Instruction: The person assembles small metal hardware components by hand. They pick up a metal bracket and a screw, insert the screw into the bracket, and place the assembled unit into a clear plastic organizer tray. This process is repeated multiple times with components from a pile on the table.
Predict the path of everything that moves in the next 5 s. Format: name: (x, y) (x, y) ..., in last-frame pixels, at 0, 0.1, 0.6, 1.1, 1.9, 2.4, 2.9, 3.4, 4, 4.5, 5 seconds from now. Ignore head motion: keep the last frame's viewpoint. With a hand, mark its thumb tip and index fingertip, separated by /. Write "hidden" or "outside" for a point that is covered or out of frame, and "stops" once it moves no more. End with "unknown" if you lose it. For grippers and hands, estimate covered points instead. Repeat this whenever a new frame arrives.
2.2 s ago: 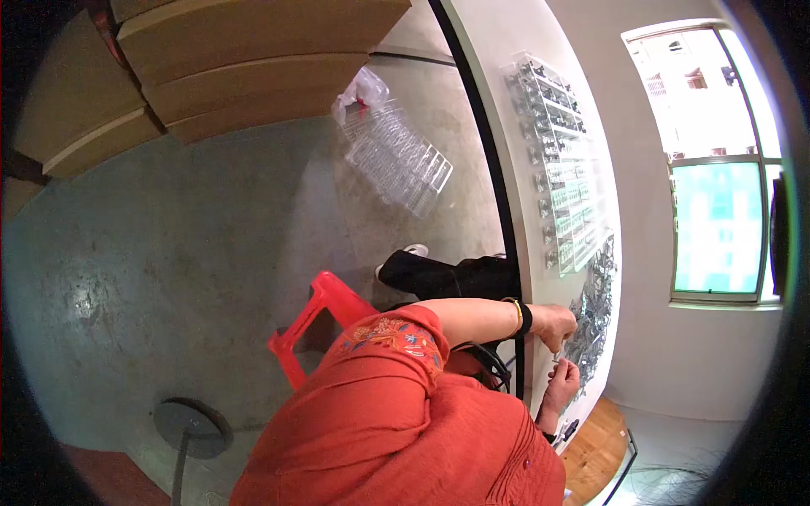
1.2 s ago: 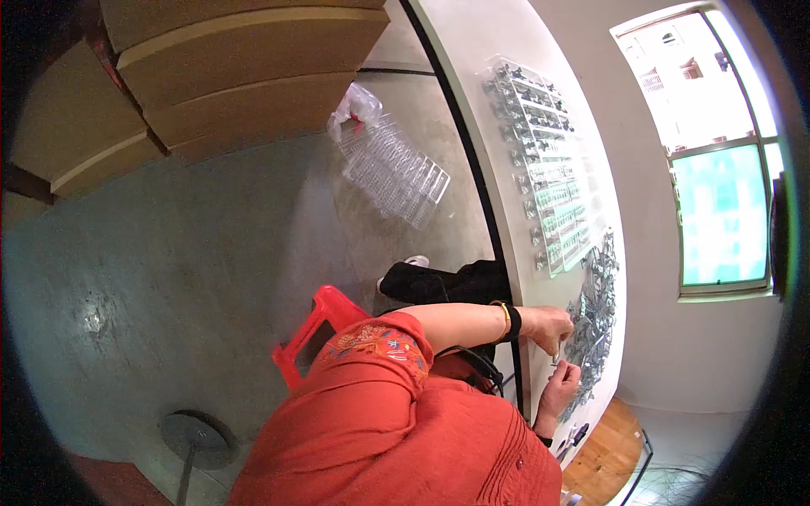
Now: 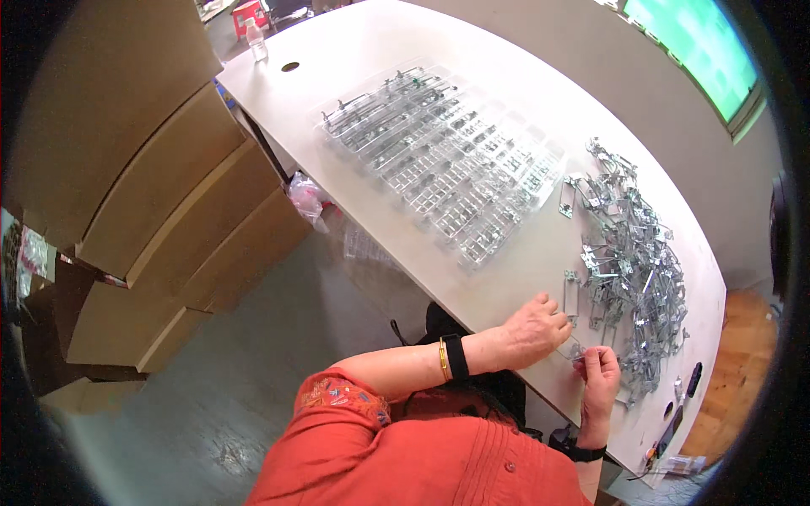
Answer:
rectangular metal bracket: (570, 349) (571, 350) (575, 356) (544, 328) (526, 311) (527, 315) (529, 268) (391, 128) (398, 139) (401, 139) (397, 131)
thin metal pin tool: (581, 358) (581, 359) (585, 367) (586, 373) stops
left hand: (548, 341)/(557, 330) (550, 343)/(558, 332) (561, 355)/(571, 344) (543, 339)/(555, 310) (500, 311)/(512, 287) (499, 309)/(512, 304) (484, 271)/(504, 262) (373, 130)/(375, 127) (381, 139)/(386, 139) (383, 142)/(390, 142) (378, 142)/(381, 134)
right hand: (592, 348)/(586, 355) (593, 349)/(587, 356) (598, 356)/(592, 363) (601, 361)/(594, 366) (590, 367)/(584, 371) stops

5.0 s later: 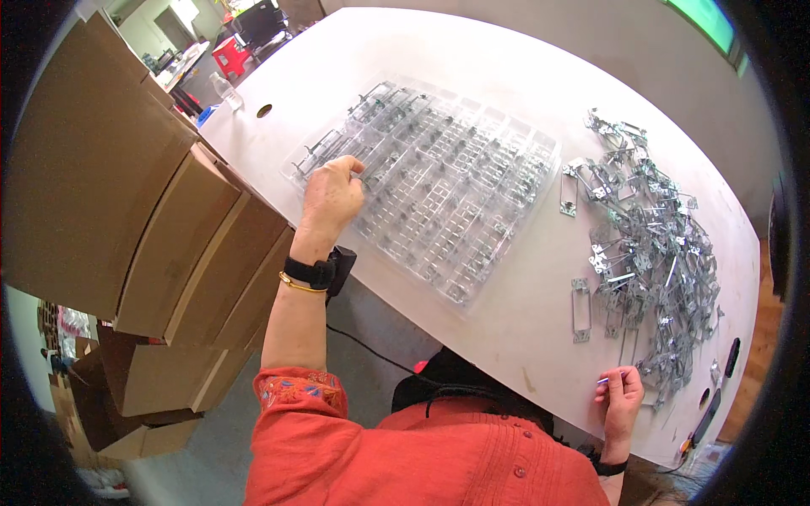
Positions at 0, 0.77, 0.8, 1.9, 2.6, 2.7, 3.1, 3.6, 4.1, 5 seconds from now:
rectangular metal bracket: (581, 310) (581, 310) (581, 310) (557, 353) (554, 359) (555, 359) (553, 352) (556, 349) (547, 375) (549, 364)
thin metal pin tool: (606, 379) (596, 391) (596, 392) (603, 396) (584, 391) (583, 389) (581, 386) stops
left hand: (354, 179)/(358, 168) (547, 326)/(549, 319) (550, 325)/(553, 317) (548, 351)/(562, 325) (534, 362)/(555, 336) (532, 363)/(554, 338) (528, 367)/(546, 350) (524, 366)/(547, 353) (532, 355)/(548, 345) (534, 376)/(544, 347)
right hand: (614, 369)/(611, 376) (603, 381)/(598, 386) (603, 383)/(598, 388) (604, 394)/(606, 392) (584, 395)/(588, 387) (584, 394)/(587, 386) (581, 393)/(584, 383) (578, 393)/(584, 386) stops

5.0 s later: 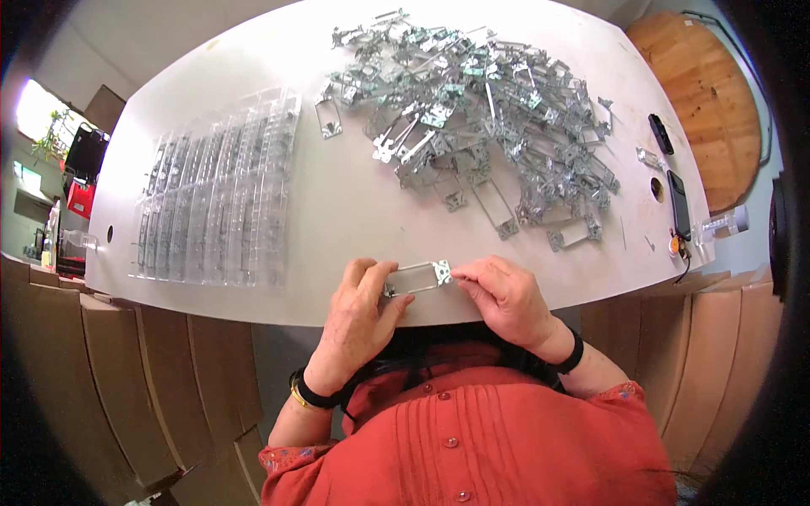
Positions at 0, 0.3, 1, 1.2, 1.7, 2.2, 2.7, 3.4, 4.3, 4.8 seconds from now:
thin metal pin tool: (459, 278) (469, 274) (449, 248) stops
right hand: (465, 286)/(460, 273) (470, 278)/(472, 267) (449, 248)/(454, 242) (447, 248)/(452, 242) (448, 250)/(454, 246) (457, 249)/(457, 246) stops

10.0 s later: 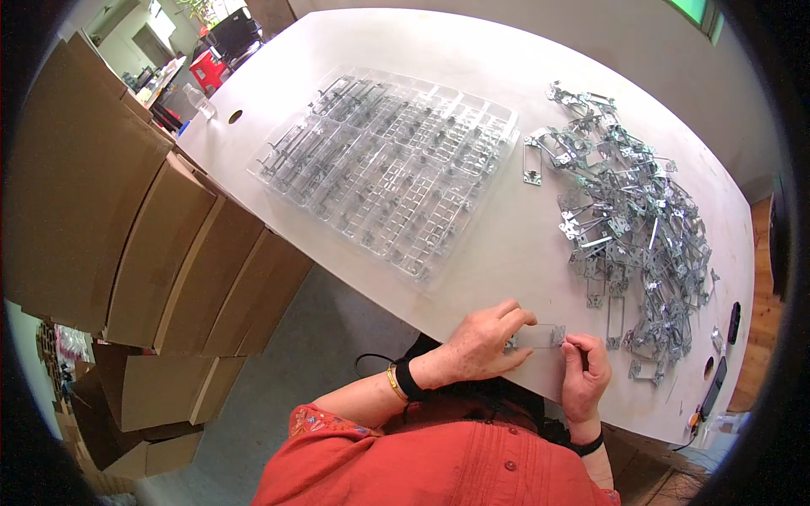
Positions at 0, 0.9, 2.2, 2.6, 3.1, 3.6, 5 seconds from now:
rectangular metal bracket: (534, 338) (529, 338) (532, 332) (529, 326) (526, 321) (529, 323) (520, 330)
thin metal pin tool: (567, 343) (564, 342) (554, 347) (538, 358) (538, 354) (548, 350) (558, 348)
left hand: (524, 350)/(531, 321) (518, 349)/(528, 321) (514, 333)/(534, 304) (521, 310)/(521, 278) (529, 312)/(535, 286) (522, 315)/(523, 307) (512, 343)/(526, 309)
right hand: (568, 345)/(570, 342) (562, 346)/(567, 338) (549, 353)/(559, 350) (535, 364)/(548, 359) (535, 361)/(545, 356) (548, 354)/(554, 346) (555, 354)/(562, 343)

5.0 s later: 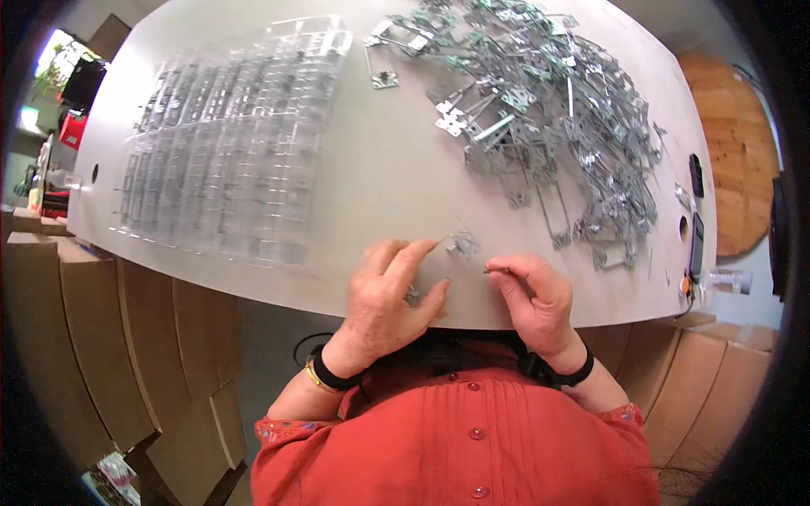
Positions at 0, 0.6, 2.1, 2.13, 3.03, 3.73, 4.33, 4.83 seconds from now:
thin metal pin tool: (494, 269) (488, 237) (478, 237) (478, 236) (476, 237) (474, 237) (490, 254) (489, 255)
right hand: (493, 278)/(496, 264) (484, 239)/(492, 227) (480, 238)/(486, 230) (480, 238)/(486, 230) (478, 239)/(482, 231) (477, 237)/(480, 227) (491, 255)/(494, 244) (486, 257)/(491, 246)

